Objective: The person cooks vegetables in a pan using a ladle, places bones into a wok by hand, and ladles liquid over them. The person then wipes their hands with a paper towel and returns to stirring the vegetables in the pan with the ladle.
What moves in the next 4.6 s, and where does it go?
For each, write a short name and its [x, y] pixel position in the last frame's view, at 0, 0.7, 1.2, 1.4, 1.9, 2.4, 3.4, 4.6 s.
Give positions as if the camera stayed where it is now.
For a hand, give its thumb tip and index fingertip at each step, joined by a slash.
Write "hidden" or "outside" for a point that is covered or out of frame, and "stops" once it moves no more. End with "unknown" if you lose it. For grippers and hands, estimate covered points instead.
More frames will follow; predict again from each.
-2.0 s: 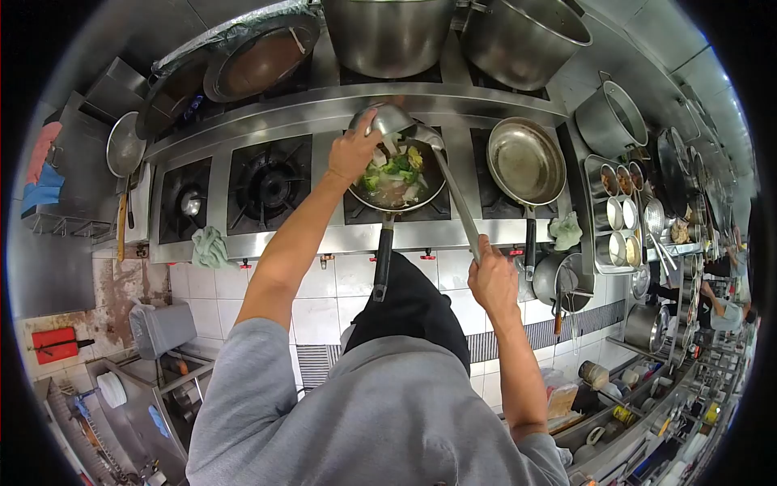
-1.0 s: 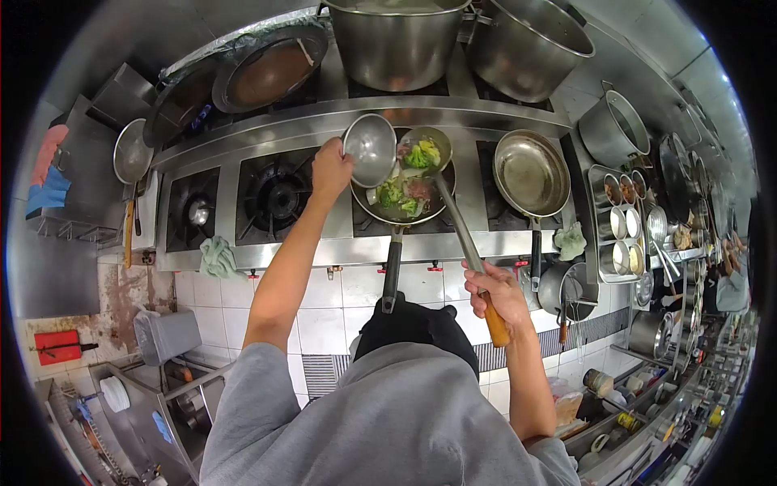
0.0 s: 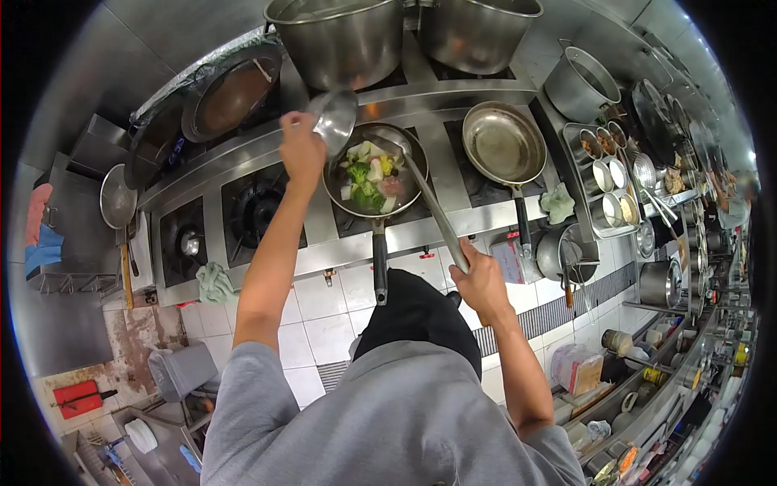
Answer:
steel mixing bowl: [333, 122] [295, 172] [292, 161] [289, 161] [291, 160] [339, 147] outside outside
steel ladle with orange wooden handle: [435, 209] [417, 231] [399, 227] [411, 214] [409, 228] [417, 215] hidden hidden
left hand: [319, 139]/[319, 127] [273, 196]/[264, 202] [273, 184]/[264, 188] [270, 186]/[261, 191] [271, 185]/[263, 189] [314, 181]/[318, 176] [543, 485]/[546, 481] outside
right hand: [457, 270]/[465, 245] [460, 292]/[460, 267] [432, 276]/[434, 256] [442, 274]/[448, 252] [446, 281]/[447, 255] [438, 248]/[438, 225] outside outside

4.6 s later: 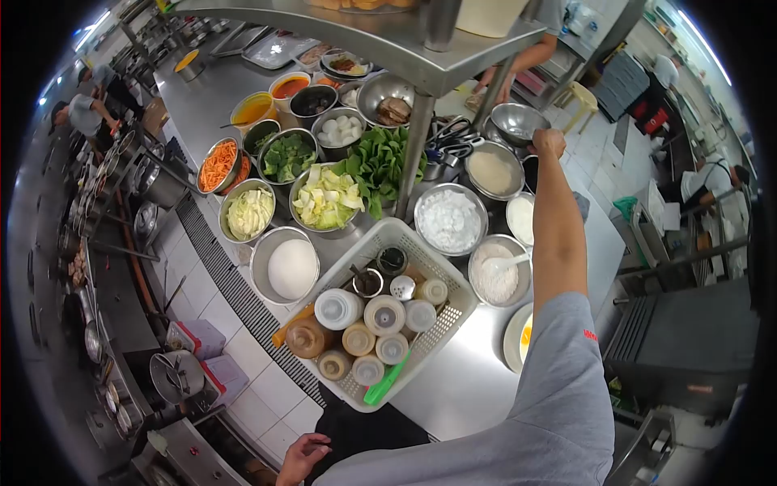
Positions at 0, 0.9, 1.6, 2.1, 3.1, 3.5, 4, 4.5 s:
long ladle with dark handle: hidden [100, 366] [100, 366] [100, 366] [98, 365] [79, 362] [49, 293] [57, 285]
left hand: [327, 450]/[325, 439] [279, 436]/[279, 440] [195, 396]/[196, 390] [136, 333]/[139, 331] [109, 362]/[111, 371] [89, 357]/[92, 362] [59, 283]/[57, 294] [97, 266]/[99, 273]
right hand: [537, 131]/[541, 137] [420, 251]/[443, 177] [78, 313]/[74, 267] [141, 293]/[143, 283] [94, 265]/[97, 266] [76, 286]/[78, 287] [53, 292]/[53, 293] [56, 282]/[57, 284]

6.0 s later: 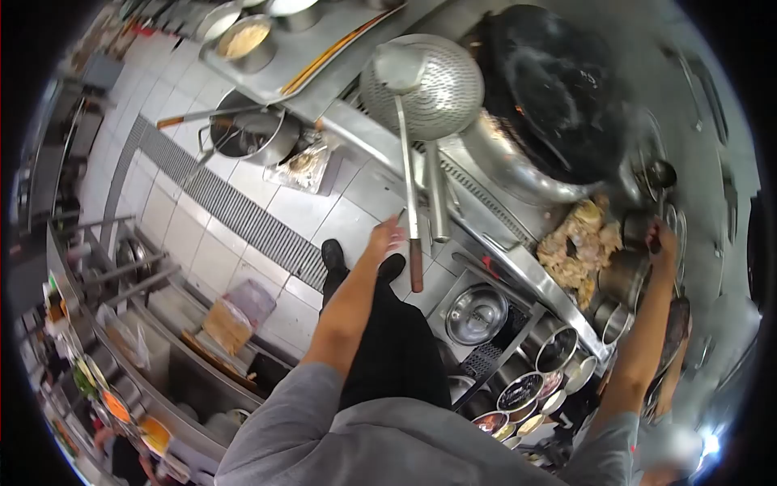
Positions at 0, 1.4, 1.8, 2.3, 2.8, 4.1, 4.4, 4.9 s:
long ladle with dark handle: [660, 207] [577, 148] [584, 172] [587, 176] [589, 189] [684, 224] [696, 254] [705, 297]
thin metal valve lever: [399, 219] [389, 203] [390, 195] [393, 200] [378, 189] hidden hidden hidden
left hand: [394, 214]/[400, 224] [379, 200]/[386, 206] [386, 189]/[386, 192] [386, 187]/[383, 190] [380, 185]/[380, 180] [387, 331]/[386, 313] [583, 270]/[595, 244] [601, 237]/[606, 211]
right hand: [656, 215]/[652, 219] [594, 221]/[593, 211] [570, 254]/[572, 253] [569, 262]/[580, 255] [571, 269]/[578, 266] [668, 221]/[661, 221] [678, 253]/[671, 249] [675, 324]/[667, 314]

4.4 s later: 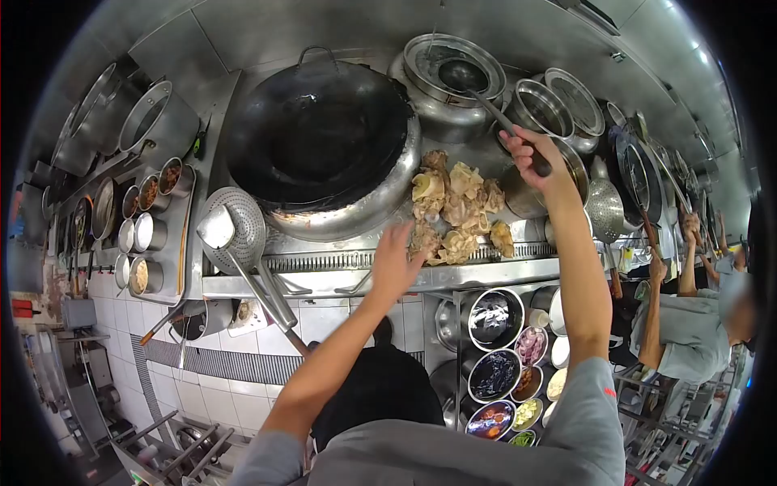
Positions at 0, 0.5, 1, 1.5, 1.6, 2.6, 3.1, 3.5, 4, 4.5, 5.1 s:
long ladle with dark handle: [498, 117] [518, 160] [535, 226] [533, 218] [532, 208] [512, 104] [495, 101] [508, 102] [462, 114] [489, 90] [500, 103]
short round bone piece: [427, 191] [431, 182] [432, 180] [441, 180] [442, 175] [323, 138] stops
short knobby bone piece: [465, 180] [465, 180] [465, 180] [465, 180] [465, 180] [465, 180] [477, 182] [473, 155] [342, 104] [322, 113] [322, 113]
long leg bone: [436, 164] [436, 164] [436, 164] [436, 164] [436, 164] [436, 164] [436, 164] [436, 164] [436, 164] [436, 164] [445, 177]
left hand: [423, 251]/[410, 222] [449, 194]/[428, 171] [447, 183]/[415, 183] [455, 188]/[432, 172] [453, 180]/[428, 166] [463, 182]/[460, 156] [486, 198]/[479, 169] [472, 145]/[465, 144] [346, 99]/[332, 91] [394, 108]/[394, 100] [476, 221]/[472, 196]
right hand: [517, 128]/[507, 133] [568, 201]/[546, 203] [568, 279]/[552, 281] [574, 277]/[558, 275] [577, 269]/[560, 268] [529, 158]/[535, 148] [506, 104]/[505, 112] [531, 112]/[522, 120] [503, 127]/[484, 138] [513, 136]/[517, 124] [514, 110]/[510, 117]

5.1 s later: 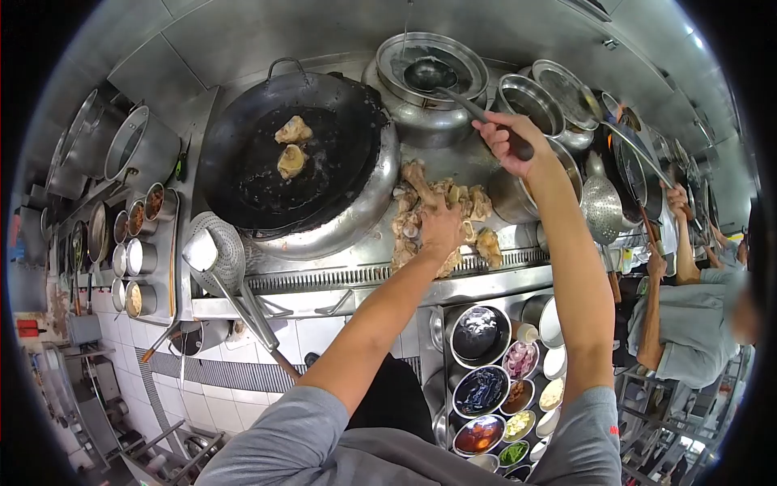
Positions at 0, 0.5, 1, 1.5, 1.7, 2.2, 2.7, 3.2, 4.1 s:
long ladle with dark handle: [471, 107] [480, 123] [503, 178] [447, 115] [382, 142] [380, 177] [451, 113] [447, 95] [399, 170]
long leg bone: [422, 188] [422, 184] [416, 159] [321, 103] [293, 138] [295, 168] [308, 164] [307, 165] [304, 172]
left hand: [459, 232]/[453, 206] [452, 215]/[454, 202] [428, 161]/[417, 147] [282, 93]/[291, 95] [258, 140]/[268, 132] [287, 177]/[272, 161] [295, 167]/[285, 167] [300, 181]/[294, 174] [305, 175]/[308, 169]
right hand: [488, 114]/[484, 122] [523, 141]/[503, 150] [552, 218]/[531, 222] [530, 161]/[503, 169] [431, 179]/[421, 181] [425, 215]/[420, 222] [500, 155]/[485, 159] [459, 114]/[464, 124] [455, 205]/[442, 214]

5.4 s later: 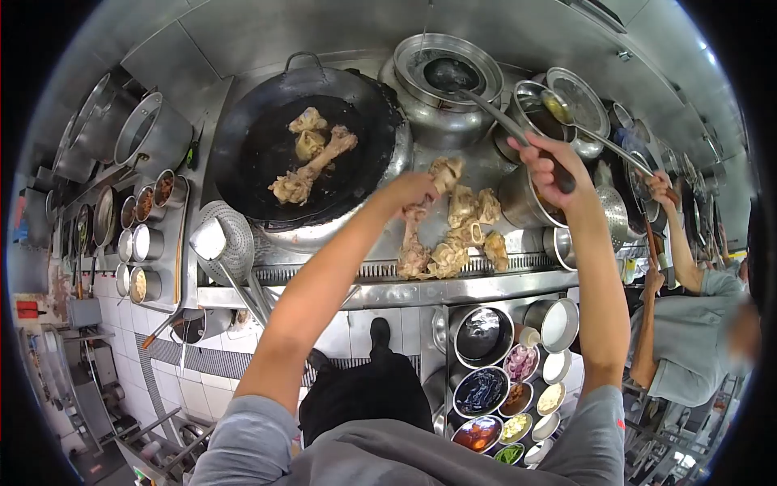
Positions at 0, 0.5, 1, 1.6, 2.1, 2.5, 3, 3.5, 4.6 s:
long ladle with dark handle: [501, 119] [448, 128] [383, 140] [480, 110] [476, 108] [406, 158] [374, 133] [413, 109] [466, 97]
meaty bone with knobbed end: [437, 181] [315, 132] [294, 126] [254, 158] [265, 158] stops
long pinkish leg bone: [412, 243] [412, 243] [412, 243] [412, 243] [412, 243] [411, 228] [426, 243] [393, 178] [319, 110]
left hand: [435, 194]/[438, 189] [326, 110]/[332, 119] [292, 149]/[288, 135] [255, 164]/[251, 159] [417, 234]/[404, 224] [423, 246]/[401, 235] [419, 248]/[413, 240] [407, 174]/[402, 176] [326, 115]/[318, 99]
right hand: [529, 134]/[516, 141] [517, 154]/[488, 164] [420, 199]/[422, 201] [486, 133]/[492, 138] [511, 126]/[495, 134] [463, 188]/[444, 194] [419, 163]/[412, 169] [465, 121]/[449, 134] [483, 140]/[491, 137]

